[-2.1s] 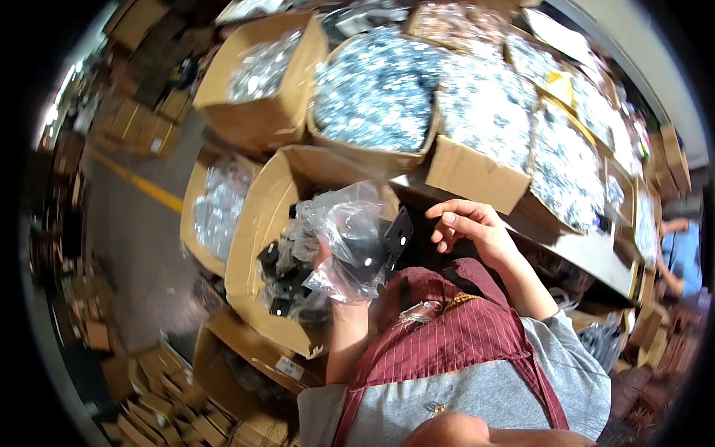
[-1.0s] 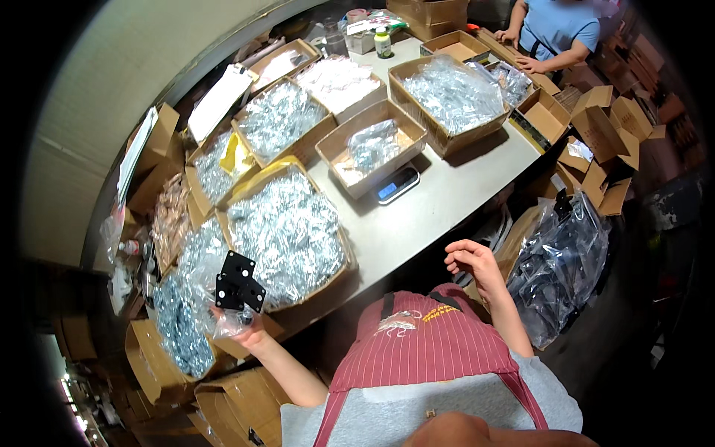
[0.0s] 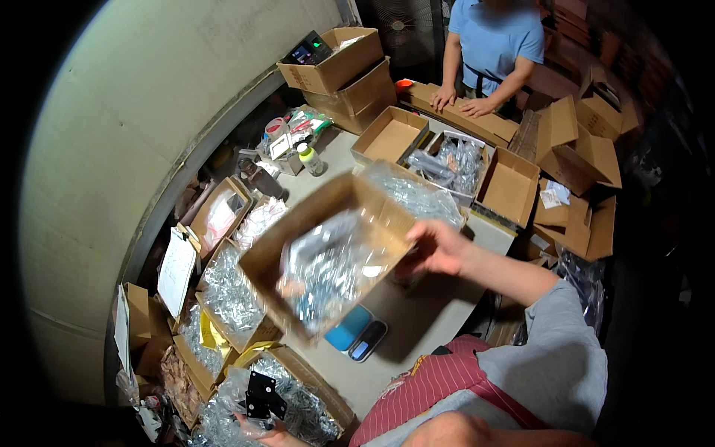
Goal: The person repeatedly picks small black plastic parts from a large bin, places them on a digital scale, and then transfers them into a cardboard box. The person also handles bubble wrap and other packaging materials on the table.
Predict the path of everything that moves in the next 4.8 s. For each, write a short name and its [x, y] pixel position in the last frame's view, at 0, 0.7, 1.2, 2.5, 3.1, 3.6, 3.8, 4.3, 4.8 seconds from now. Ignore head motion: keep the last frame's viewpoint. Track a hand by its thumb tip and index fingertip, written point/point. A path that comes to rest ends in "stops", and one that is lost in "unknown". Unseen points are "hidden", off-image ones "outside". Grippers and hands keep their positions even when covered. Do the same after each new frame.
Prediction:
bunch of bagged black legs with square plates: [257, 402] [262, 272] [325, 154] [389, 134] stops
shallow cardboard tray: [330, 255] [408, 93] [417, 77] [323, 314] [334, 303] stops
bagged silver metal bar: [321, 238] [368, 162] [393, 125] hidden hidden hidden hidden hidden hidden
small bag of silver screws: hidden hidden hidden hidden hidden hidden hidden [208, 343] [206, 329]
left hand: [235, 415]/[231, 399] [239, 264]/[246, 258] [325, 148]/[330, 151] [202, 324]/[208, 321] [193, 419]/[192, 414] [183, 386]/[182, 386] [165, 388]/[167, 389] [213, 350]/[210, 348] [201, 321]/[203, 323]
right hand: [410, 233]/[391, 235] [425, 122]/[433, 91] [439, 108]/[448, 76] [382, 283]/[374, 266] [385, 268]/[388, 267] [440, 314]/[438, 310] [444, 316]/[442, 313] [437, 324]/[436, 322] [428, 325]/[428, 317]

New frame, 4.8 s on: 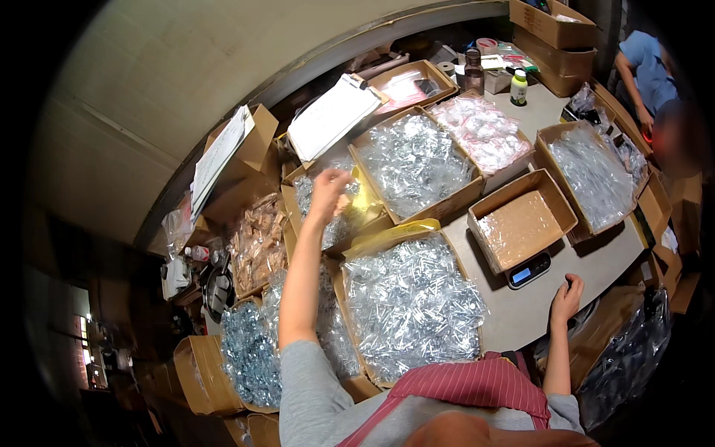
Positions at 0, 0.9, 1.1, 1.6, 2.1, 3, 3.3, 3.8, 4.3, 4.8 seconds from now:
small bag of silver screws: [347, 188] [505, 220] [525, 228] [525, 228] [525, 228] [525, 228] [525, 228] hidden hidden hidden
small clear bag of metal hardware: hidden hidden hidden hidden [546, 142] [499, 225] [499, 225] hidden hidden hidden
small bag of silver bolts: hidden hidden hidden hidden hidden hidden hidden [401, 278] [451, 243] hidden
left hand: [347, 176]/[347, 180] [512, 195]/[504, 198] [487, 146]/[480, 135] [471, 114]/[471, 114] [562, 139]/[556, 131] [483, 191]/[477, 186] [387, 267]/[384, 259] [430, 279]/[404, 264] [456, 248]/[447, 244] [330, 321]/[313, 305]
right hand: [567, 284]/[569, 277] [570, 276]/[568, 274] [582, 274]/[581, 270] [580, 276]/[578, 273] [579, 275]/[577, 272] [537, 193]/[525, 182] [528, 191]/[524, 186] [542, 191]/[545, 179] [531, 263]/[526, 253] [569, 285]/[568, 275]

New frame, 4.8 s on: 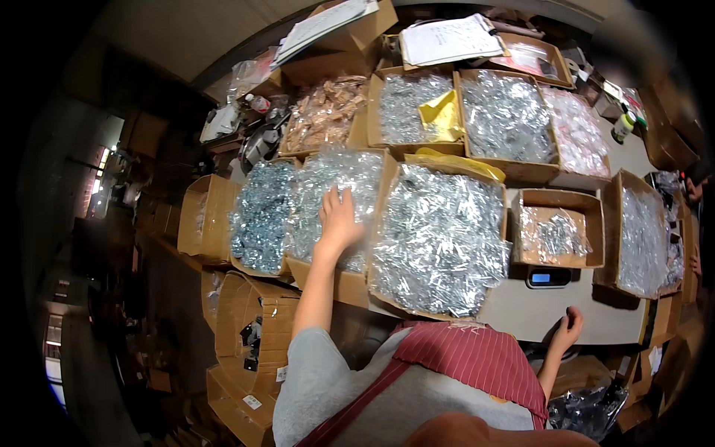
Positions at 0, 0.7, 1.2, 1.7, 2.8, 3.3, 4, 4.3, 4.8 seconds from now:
bagged silver metal bar: hidden hidden hidden hidden hidden [227, 286] [267, 281] [410, 290] [566, 229]
small bag of bluish metal fittings: hidden [276, 184] [409, 206] [563, 228] hidden hidden hidden hidden hidden
small bag of metal brackets: hidden hidden hidden hidden [215, 223] [201, 211] hidden hidden hidden
left hand: [360, 211]/[353, 188] [283, 185]/[278, 183] [410, 173]/[411, 187] [452, 211]/[459, 197] [242, 294]/[240, 293] [232, 281]/[233, 284] [245, 289]/[245, 263] [316, 319]/[317, 286] [283, 309]/[285, 294]
right hand: [570, 317]/[575, 308] [560, 299]/[562, 294] [555, 302]/[554, 300] [559, 313]/[561, 305] [215, 223]/[217, 220] [198, 205]/[200, 205] [264, 291]/[272, 273] [404, 296]/[403, 278] [568, 280]/[567, 270]

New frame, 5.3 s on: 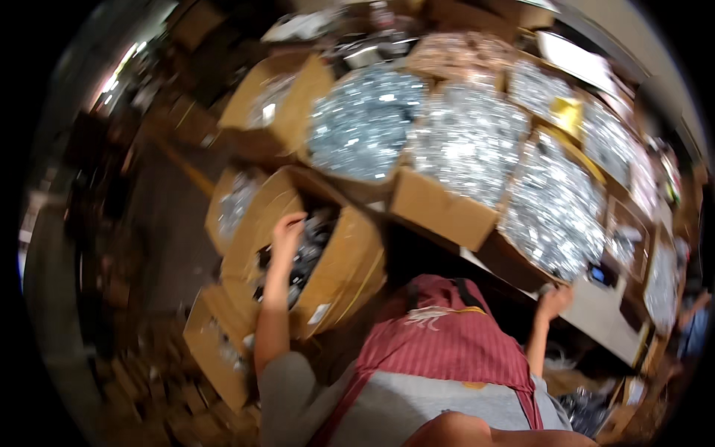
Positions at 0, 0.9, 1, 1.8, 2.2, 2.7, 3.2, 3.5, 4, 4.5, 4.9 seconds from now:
bunch of bagged black legs with square plates: hidden hidden hidden hidden hidden hidden hidden hidden [304, 255] [297, 255] [268, 229]
left hand: [298, 227]/[298, 218] [307, 226]/[308, 218] [308, 224]/[309, 217] [301, 215]/[295, 215] [301, 254]/[310, 247] [299, 263]/[300, 257] [294, 271]/[289, 263] [295, 270]/[298, 265] [315, 274]/[315, 266] [299, 268]/[302, 256] [275, 256]/[270, 230]

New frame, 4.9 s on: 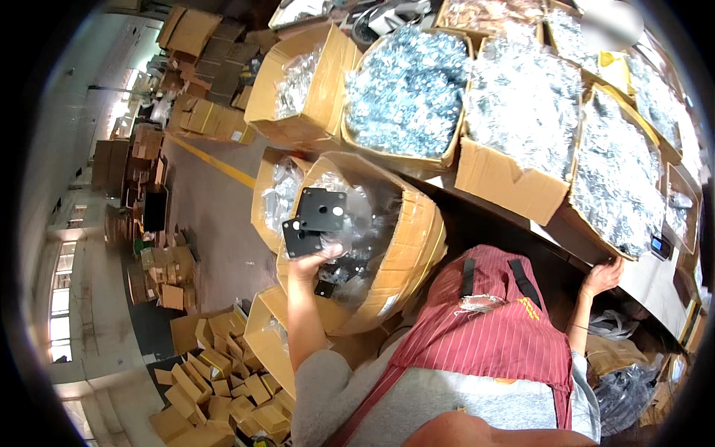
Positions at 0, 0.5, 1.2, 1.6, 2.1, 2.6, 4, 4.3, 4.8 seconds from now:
bunch of bagged black legs with square plates: [324, 221] [552, 257] [619, 176] [615, 163] [635, 187] [660, 194] hidden hidden [691, 334]
left hand: [336, 250]/[327, 223] [539, 269]/[549, 256] [607, 196]/[608, 163] [608, 169]/[605, 150] [634, 194]/[623, 166] [666, 182]/[654, 159] unknown
right hand: [608, 261]/[620, 254] [595, 276]/[605, 263] [635, 304]/[635, 297] [680, 268]/[671, 262] [681, 239]/[672, 236] unknown

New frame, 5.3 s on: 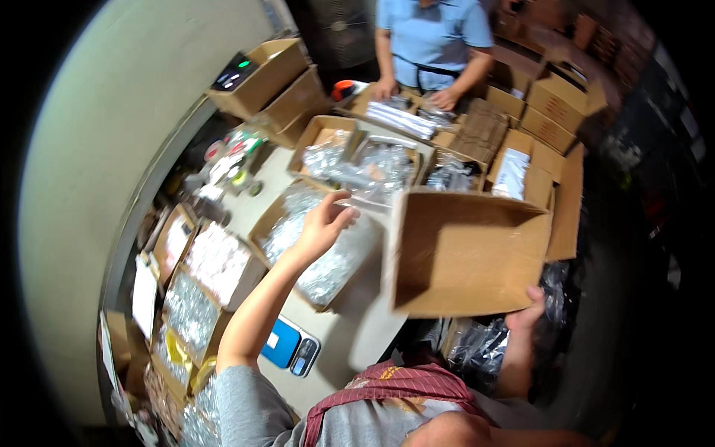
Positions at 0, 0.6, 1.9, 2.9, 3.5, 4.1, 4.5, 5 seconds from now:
shallow cardboard tray: [469, 254] [260, 322] [269, 329] stops
small bag of wooden dowels: hidden hidden [156, 380] [264, 343] [264, 343] [264, 343] hidden hidden
small bag of silver screws: hidden hidden hidden [241, 297] [280, 307] hidden hidden hidden
small bag of white plastic parts: hidden hidden hidden hidden [196, 310] [227, 270] hidden hidden
left hand: [351, 211]/[350, 197] [165, 392]/[164, 382] [160, 379]/[159, 376] [222, 315]/[223, 309] [189, 306]/[193, 301] [231, 268]/[230, 263] [269, 244]/[262, 233] [250, 224]/[260, 234]
right hand: [530, 287]/[520, 266] [279, 302]/[281, 281] [382, 310]/[383, 312] [361, 317]/[365, 316] [351, 321]/[353, 322] [374, 308]/[369, 308] [376, 300]/[374, 299] [379, 301]/[373, 301]

